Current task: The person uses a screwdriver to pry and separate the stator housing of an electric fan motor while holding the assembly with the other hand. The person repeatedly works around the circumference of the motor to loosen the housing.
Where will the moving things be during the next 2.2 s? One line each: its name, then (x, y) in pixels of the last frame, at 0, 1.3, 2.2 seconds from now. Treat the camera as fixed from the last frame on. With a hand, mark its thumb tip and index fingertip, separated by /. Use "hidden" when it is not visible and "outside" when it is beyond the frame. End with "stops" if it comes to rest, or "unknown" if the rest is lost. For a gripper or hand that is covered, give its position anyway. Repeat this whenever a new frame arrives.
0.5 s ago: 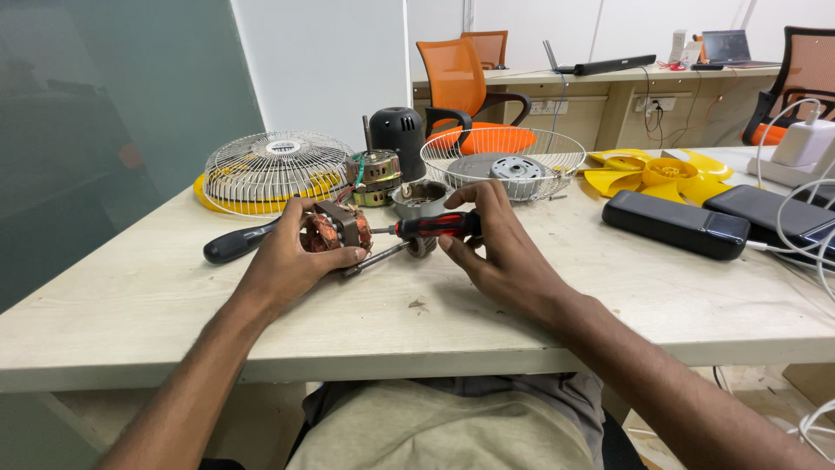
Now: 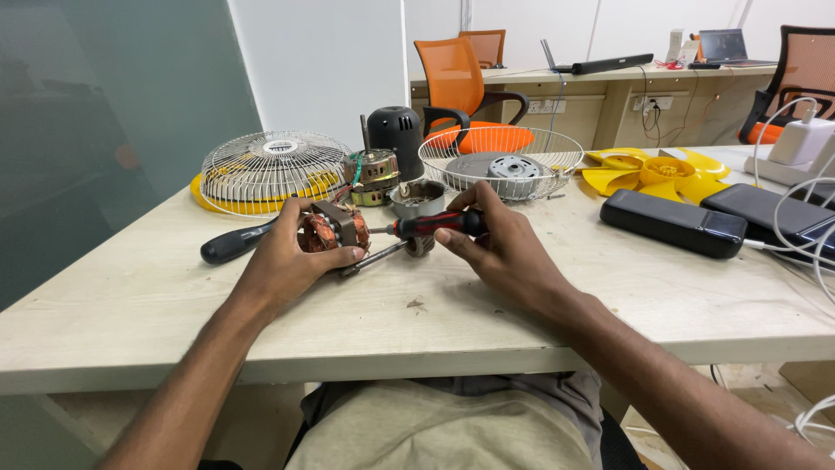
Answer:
red and black screwdriver: (431, 226) (428, 223) (451, 211)
motor stator with copper windings: (334, 230) (336, 226) (364, 219)
left hand: (361, 256)/(324, 213) (366, 255)/(324, 211) (395, 241)/(357, 205)
right hand: (443, 238)/(461, 221) (435, 229)/(455, 207) (450, 204)/(473, 194)

